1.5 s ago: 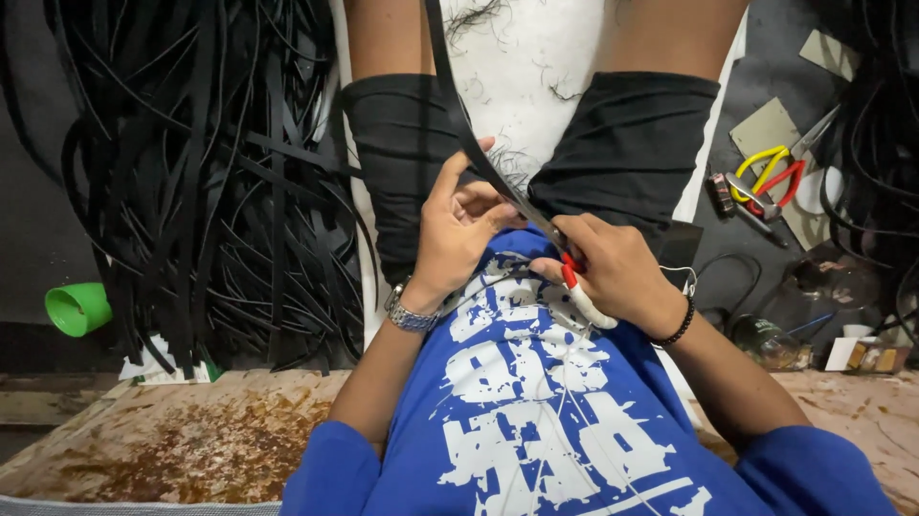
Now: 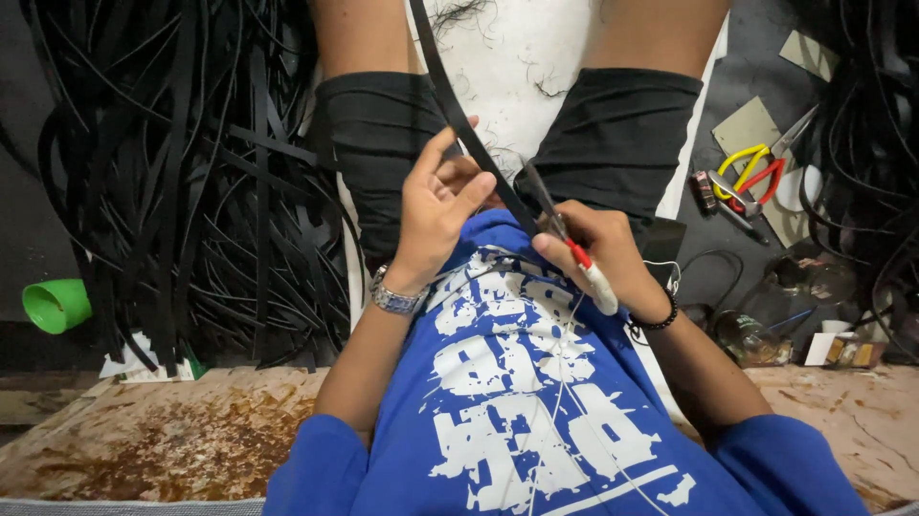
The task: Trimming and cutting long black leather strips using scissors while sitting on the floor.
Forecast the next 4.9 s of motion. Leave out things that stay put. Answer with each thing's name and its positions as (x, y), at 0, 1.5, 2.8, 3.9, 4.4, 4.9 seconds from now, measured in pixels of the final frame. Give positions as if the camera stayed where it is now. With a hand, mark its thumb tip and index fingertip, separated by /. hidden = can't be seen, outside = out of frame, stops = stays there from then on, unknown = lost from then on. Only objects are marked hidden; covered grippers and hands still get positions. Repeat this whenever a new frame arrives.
scissors with red and white handles: (560, 229) (558, 240) (591, 233) (570, 239) (567, 235) (562, 228)
long black leather strip: (467, 136) (485, 151) (497, 149) (485, 161) (500, 173) (512, 179)
left hand: (491, 177)/(465, 117) (530, 214)/(488, 155) (514, 182)/(486, 118) (511, 192)/(467, 131) (527, 207)/(484, 140) (537, 216)/(498, 143)
right hand: (536, 236)/(541, 230) (544, 248)/(562, 241) (568, 235)/(572, 235) (561, 241)/(574, 241) (559, 239)/(573, 239) (551, 233)/(571, 229)

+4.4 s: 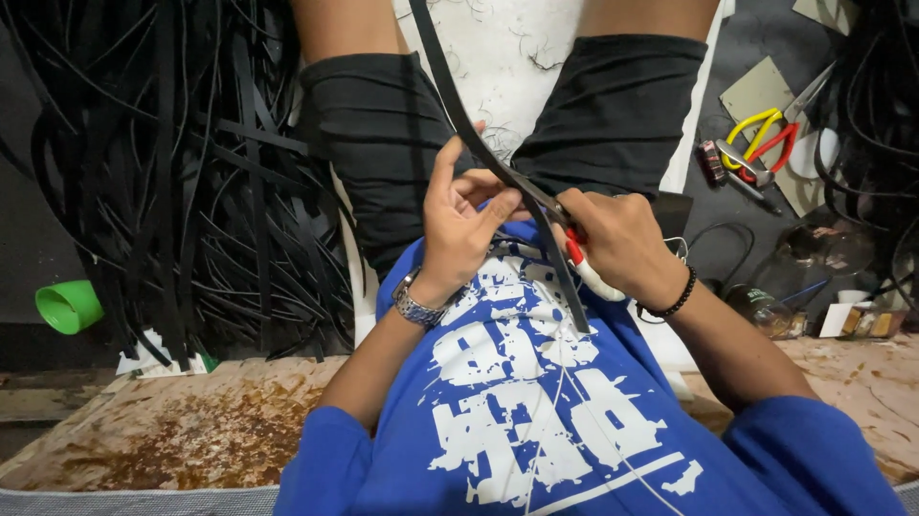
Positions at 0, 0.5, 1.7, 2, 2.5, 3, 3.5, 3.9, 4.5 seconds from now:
scissors with red and white handles: (561, 219) (556, 212) (598, 239) (598, 245) (600, 257) (564, 232) (558, 224) (551, 213) (574, 208)
left hand: (517, 193)/(470, 126) (528, 201)/(485, 129) (507, 177)/(484, 124) (493, 184)/(460, 140) (474, 171)/(430, 134) (501, 188)/(463, 145) (491, 178)/(448, 133) (510, 192)/(467, 137) (502, 190)/(460, 139)
right hand: (553, 224)/(568, 224) (544, 218)/(565, 213) (575, 250)/(588, 244) (576, 254)/(589, 239) (580, 266)/(596, 257) (552, 235)/(569, 233) (555, 221)/(563, 217) (545, 214)/(559, 214) (555, 215)/(559, 210)

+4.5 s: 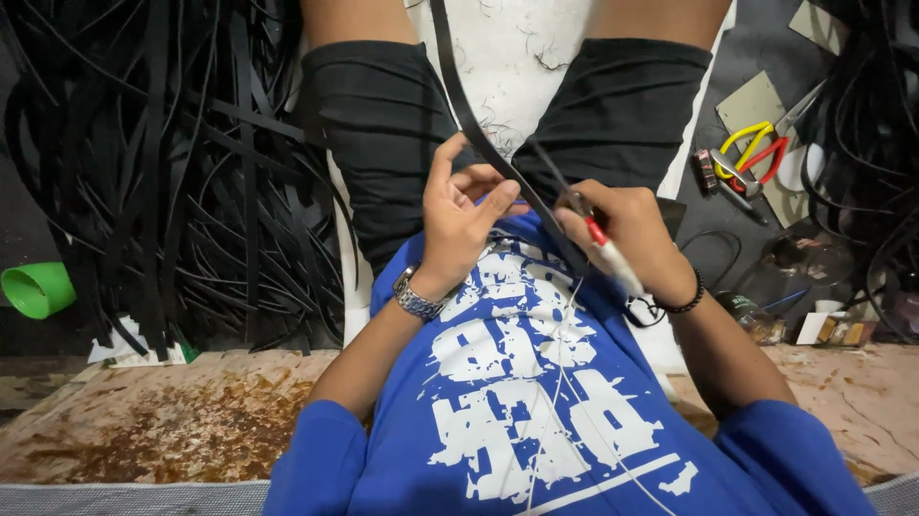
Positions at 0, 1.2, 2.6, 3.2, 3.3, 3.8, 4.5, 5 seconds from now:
scissors with red and white handles: (582, 208) (561, 226) (578, 210) (609, 207) (595, 228) (559, 223) stops
left hand: (510, 186)/(470, 132) (503, 182)/(477, 135) (515, 193)/(483, 136) (472, 139)/(439, 80) (471, 143)/(430, 89) (499, 172)/(462, 126) (515, 187)/(483, 134) (515, 188)/(483, 136)
right hand: (561, 215)/(566, 209) (552, 225)/(561, 222) (559, 216)/(565, 216) (585, 217)/(591, 227) (568, 239)/(582, 230) (553, 223)/(561, 215) (544, 216)/(560, 214) (550, 212)/(564, 215)

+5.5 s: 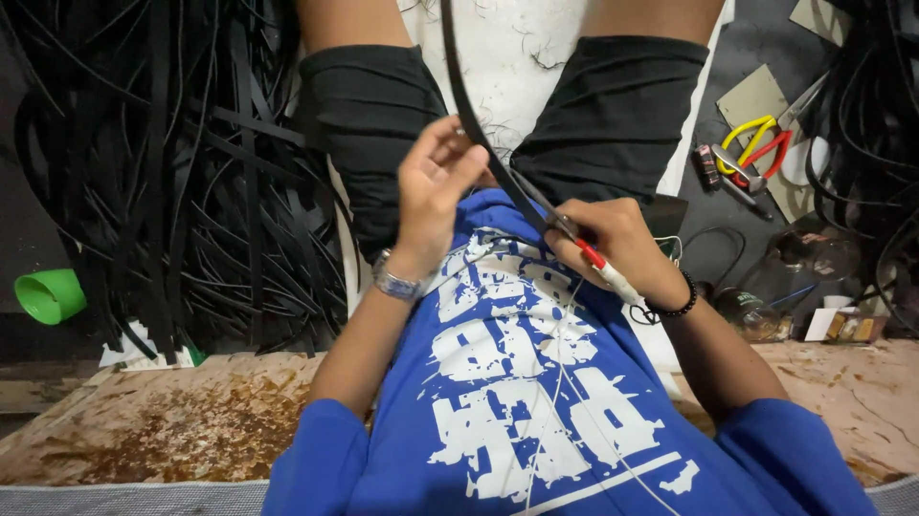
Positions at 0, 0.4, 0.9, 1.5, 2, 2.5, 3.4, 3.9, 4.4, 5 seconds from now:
scissors with red and white handles: (572, 234) (576, 235) (555, 223) (553, 220) (554, 215) (567, 206) (553, 219) (553, 215) (556, 223) (555, 215)
left hand: (480, 151)/(467, 117) (469, 149)/(439, 113) (492, 172)/(465, 134) (505, 184)/(473, 137) (518, 196)/(483, 141) (523, 197)/(496, 144) (497, 181)/(464, 133) (512, 189)/(476, 130) (483, 163)/(463, 117) (496, 175)/(466, 129)
right hand: (551, 234)/(555, 239) (555, 240)/(565, 231) (553, 222)/(562, 220) (541, 219)/(555, 219) (542, 215)/(558, 214) (545, 210)/(553, 213) (541, 220)/(555, 214) (540, 214)/(559, 212) (533, 224)/(539, 227) (541, 217)/(557, 215)

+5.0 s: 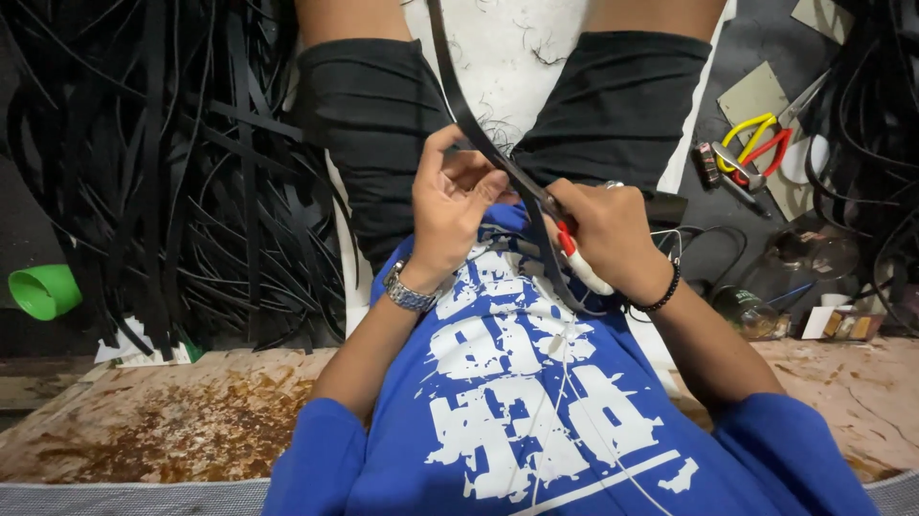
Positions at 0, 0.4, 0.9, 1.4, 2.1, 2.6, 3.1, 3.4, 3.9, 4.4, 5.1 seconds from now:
scissors with red and white handles: (556, 214) (554, 207) (577, 191) (617, 189) (559, 217) (558, 212) (569, 198) (563, 203) (576, 208) (558, 210) (578, 192)
long black leather strip: (491, 155) (498, 158) (507, 155) (514, 149) (486, 156) (496, 162) (503, 165) (504, 159) (490, 153) (493, 150) (511, 164)
left hand: (497, 174)/(466, 126) (513, 184)/(484, 135) (504, 165)/(474, 117) (493, 135)/(481, 85) (490, 171)/(464, 136) (506, 184)/(466, 128) (519, 196)/(480, 136) (494, 163)/(478, 121) (474, 151)/(439, 92) (498, 169)/(465, 121) (515, 182)/(484, 124)
right hand: (541, 216)/(558, 213) (541, 211)/(561, 213) (548, 197)/(557, 206) (591, 205)/(584, 219) (548, 222)/(566, 220) (549, 215)/(560, 214) (547, 198)/(554, 200) (538, 209)/(547, 216) (553, 214)/(564, 205) (549, 212)/(562, 209) (555, 184)/(554, 195)

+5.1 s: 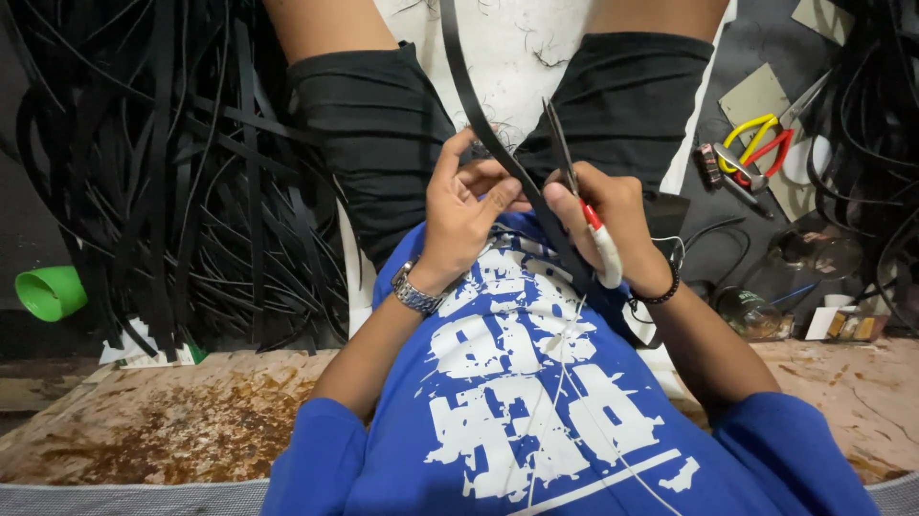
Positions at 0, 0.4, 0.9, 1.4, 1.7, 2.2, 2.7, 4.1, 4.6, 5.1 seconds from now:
scissors with red and white handles: (576, 192) (557, 199) (577, 200) (558, 211) (555, 207) (554, 202) (566, 201) (554, 210) (555, 201) (577, 202)
long black leather strip: (510, 165) (504, 162) (489, 156) (491, 153) (504, 163) (515, 167) (519, 173) (509, 167) (509, 168) (499, 163)
left hand: (513, 183)/(483, 125) (483, 154)/(466, 109) (483, 159)/(452, 111) (493, 170)/(456, 123) (512, 179)/(479, 123) (524, 188)/(498, 128) (499, 159)/(485, 110) (509, 173)/(475, 111) (521, 186)/(491, 120) (480, 151)/(448, 79)
right hand: (553, 184)/(552, 195) (534, 200)/(537, 206) (557, 215)/(574, 184) (547, 215)/(556, 210) (542, 208)/(561, 208) (551, 201)/(556, 199) (545, 208)/(546, 210) (542, 208)/(556, 208) (539, 204)/(556, 200) (547, 213)/(551, 220)

